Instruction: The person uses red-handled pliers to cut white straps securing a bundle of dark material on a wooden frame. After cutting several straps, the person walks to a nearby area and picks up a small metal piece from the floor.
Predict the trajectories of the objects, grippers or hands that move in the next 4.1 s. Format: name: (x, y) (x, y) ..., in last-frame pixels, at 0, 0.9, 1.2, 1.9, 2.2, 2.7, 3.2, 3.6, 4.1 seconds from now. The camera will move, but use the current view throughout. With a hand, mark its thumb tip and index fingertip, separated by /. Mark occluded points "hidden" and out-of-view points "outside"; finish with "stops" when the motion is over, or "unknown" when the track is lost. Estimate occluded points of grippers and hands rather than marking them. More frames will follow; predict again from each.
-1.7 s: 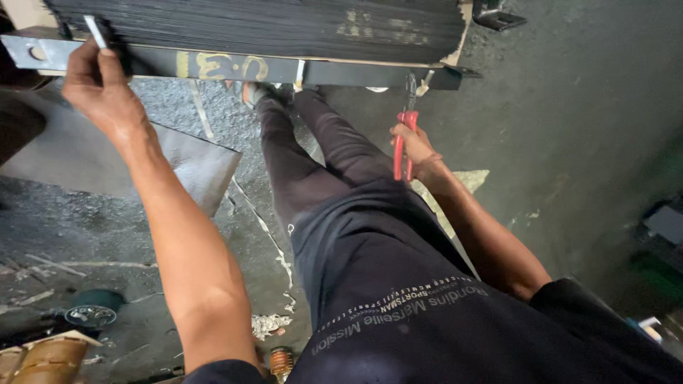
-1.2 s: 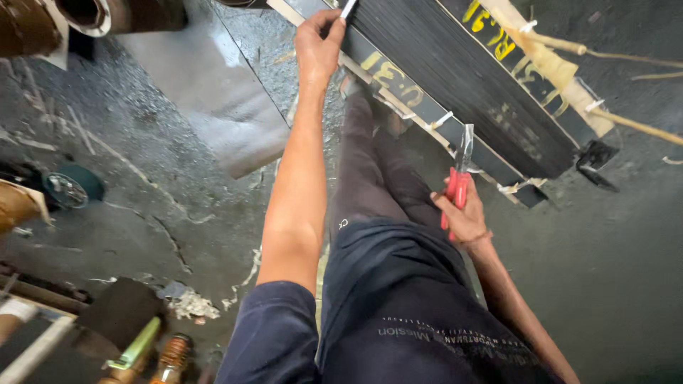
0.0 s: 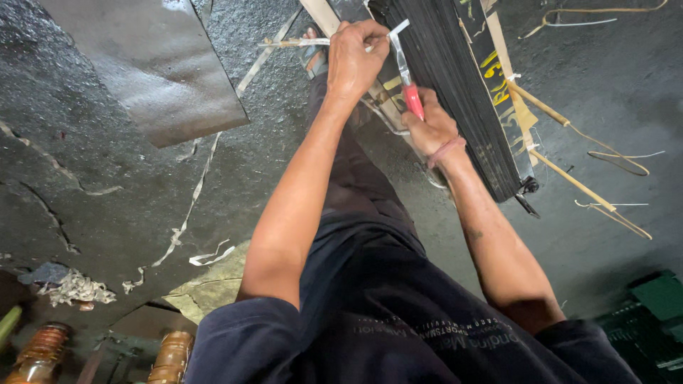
red-handled pliers: (409, 85) (407, 42) (403, 14) outside (392, 3) (387, 38) (382, 34) (389, 0) outside
short white strip end piece: (400, 27) (378, 5) outside outside stops
left hand: (384, 41)/(385, 36) (381, 1)/(382, 1) outside outside/(394, 9) outside/(377, 1) outside/(382, 10) outside/(378, 12) (389, 28)/(372, 30) (245, 146)/(237, 146)
right hand: (407, 119)/(419, 92) (403, 67)/(418, 42) (393, 41)/(414, 8) (389, 19)/outside (378, 36)/(411, 3) (378, 80)/(410, 54) (376, 73)/(406, 56) (382, 42)/(413, 25) (367, 8)/outside

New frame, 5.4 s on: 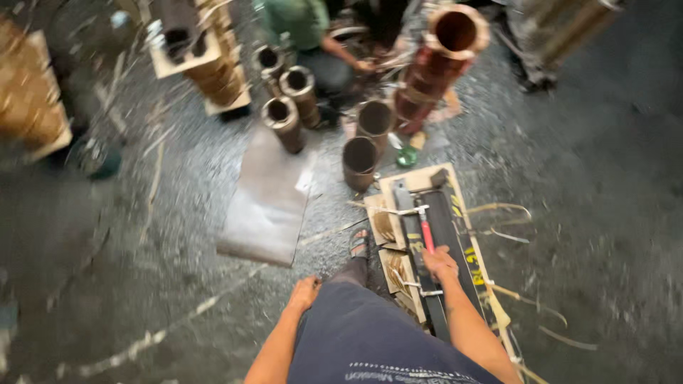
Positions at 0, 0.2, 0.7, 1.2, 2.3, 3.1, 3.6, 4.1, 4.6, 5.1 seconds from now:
red-handled pliers: (426, 227) (423, 233) (419, 237) (416, 245) (414, 260) (421, 253) (422, 252) (417, 280) (418, 291) (416, 298)
left hand: (325, 279)/(324, 276) (326, 277)/(325, 274) (344, 267)/(341, 264) (397, 257)/(393, 254) (430, 244)/(429, 256) (433, 242)/(432, 261) (432, 242)/(430, 259) (432, 273)/(431, 280) (432, 286)/(434, 298) (434, 293)/(429, 305)
right hand: (419, 246)/(440, 253) (417, 246)/(437, 251) (410, 252)/(434, 257) (409, 263)/(428, 267) (398, 289)/(425, 290) (405, 284)/(429, 287) (403, 278)/(424, 275) (400, 316)/(421, 319) (403, 325)/(428, 333) (407, 336)/(430, 349)

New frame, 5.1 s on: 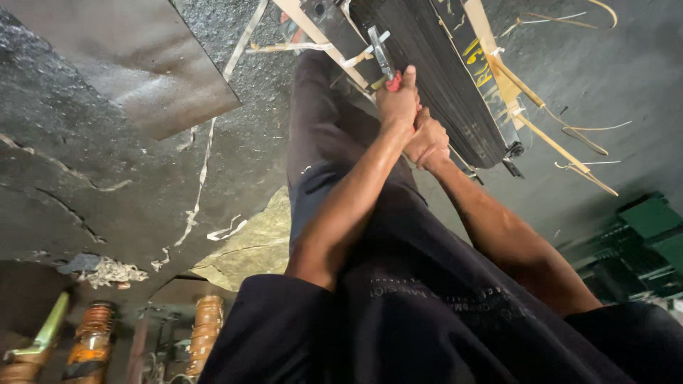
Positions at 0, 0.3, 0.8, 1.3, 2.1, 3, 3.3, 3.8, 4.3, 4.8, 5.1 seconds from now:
red-handled pliers: (391, 77) (392, 75) (408, 50) (405, 43) (393, 63) (384, 52) (387, 59) (385, 47) (379, 62) (390, 42) (386, 44)
short white strip end piece: (383, 37) (383, 37) (379, 27) (378, 18) (371, 37) (368, 25) (378, 36) (384, 22) (374, 37) (381, 19) (380, 22)
left hand: (412, 65)/(409, 87) (414, 65)/(409, 86) (436, 42)/(410, 51) (418, 24)/(419, 46) (409, 56)/(413, 66) (405, 36)/(405, 48) (400, 50)/(410, 58) (398, 24)/(401, 48) (403, 56)/(410, 63) (407, 25)/(401, 45) (412, 31)/(409, 58)
right hand: (394, 127)/(420, 120) (400, 114)/(420, 116) (422, 102)/(434, 86) (412, 106)/(433, 84) (394, 105)/(424, 94) (392, 120)/(419, 92) (386, 108)/(425, 82) (386, 113)/(392, 84) (383, 100)/(417, 88) (392, 119)/(399, 78) (395, 122)/(391, 88)

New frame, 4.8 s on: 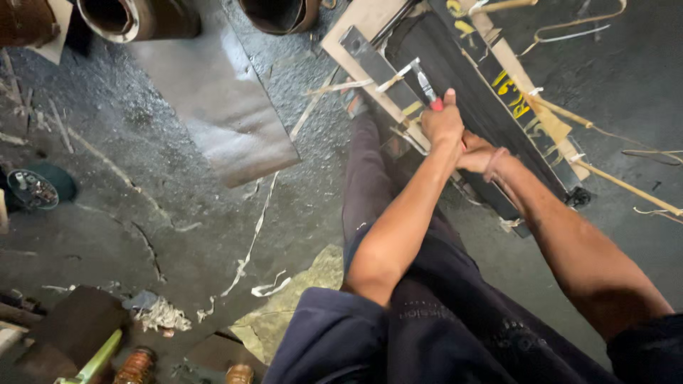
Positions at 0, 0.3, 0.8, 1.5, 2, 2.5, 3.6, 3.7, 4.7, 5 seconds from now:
red-handled pliers: (435, 102) (431, 103) (432, 111) (423, 101) (422, 111) (427, 104) (431, 108) (431, 107) (422, 113) (417, 113)
short white strip end piece: (415, 62) (410, 63) (407, 70) (408, 58) (397, 71) (402, 62) (404, 67) (404, 66) (398, 73) (395, 70)
left hand: (451, 89)/(447, 106) (455, 92)/(454, 116) (447, 105)/(455, 109) (442, 88)/(442, 106) (444, 107)/(451, 108) (442, 99)/(452, 98) (443, 106)/(454, 108) (442, 110)/(453, 109) (439, 112)/(450, 108) (421, 120)/(440, 113)
right hand: (437, 166)/(445, 134) (440, 168)/(437, 142) (428, 161)/(465, 135) (420, 159)/(427, 133) (427, 168)/(464, 139) (426, 146)/(463, 127) (428, 167)/(469, 132) (428, 159)/(466, 131) (425, 170)/(463, 142) (414, 167)/(458, 141)

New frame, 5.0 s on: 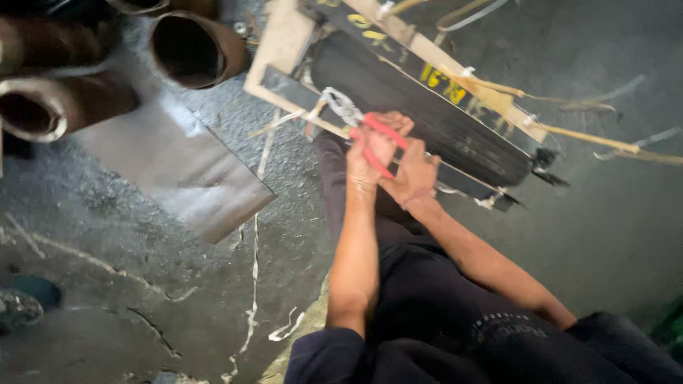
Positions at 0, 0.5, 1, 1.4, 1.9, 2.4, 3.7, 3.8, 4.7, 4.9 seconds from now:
red-handled pliers: (361, 125) (351, 124) (365, 114) (369, 115) (369, 118) (364, 118) (340, 139) (340, 154) (353, 181) (327, 191)
short white strip end piece: (327, 92) (318, 88) (333, 76) (337, 76) (336, 81) (336, 78) (327, 87) (340, 107) (410, 122) (426, 121)
left hand: (365, 132)/(381, 120) (368, 109)/(371, 115) (383, 101)/(383, 109) (389, 101)/(389, 108) (390, 110)/(391, 114) (381, 112)/(381, 114) (357, 133)/(358, 141) (354, 154)/(351, 157) (351, 199)/(346, 186) (310, 207)/(302, 201)
right hand: (376, 175)/(409, 139) (371, 182)/(374, 142) (387, 179)/(377, 154) (383, 172)/(382, 142) (381, 176)/(402, 149) (368, 183)/(361, 162) (402, 212)/(410, 195) (395, 208)/(402, 189) (413, 118)/(420, 109) (416, 115)/(415, 124)

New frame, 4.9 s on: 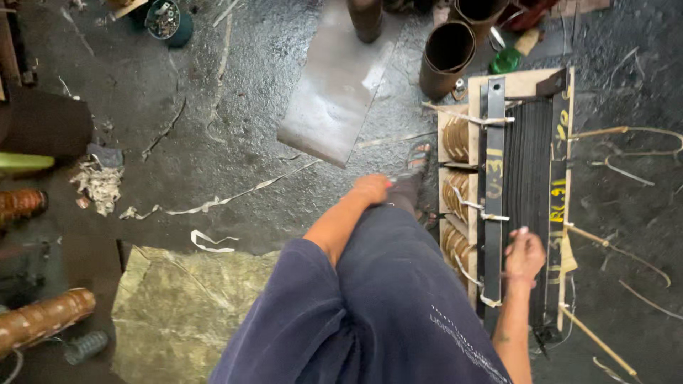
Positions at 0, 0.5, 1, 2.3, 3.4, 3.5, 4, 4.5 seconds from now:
red-handled pliers: (411, 195) (366, 159) hidden (324, 168) (313, 220) (314, 223) (322, 225) (305, 229)
short white strip end piece: (522, 230) hidden hidden (445, 322) (504, 347) (511, 342) (550, 312) (556, 295)
left hand: (390, 190)/(387, 183) (359, 171)/(352, 167) (344, 140)/(340, 138) (326, 173)/(316, 173) (318, 219)/(312, 222) (316, 224)/(315, 222) (320, 233)/(319, 225) (305, 241)/(303, 227)
right hand: (524, 219)/(512, 226) (465, 255)/(466, 261) (466, 199)/(476, 201) (452, 318)/(446, 325) (512, 344)/(503, 347) (514, 334)/(515, 337) (566, 320)/(552, 304) (552, 287)/(560, 292)

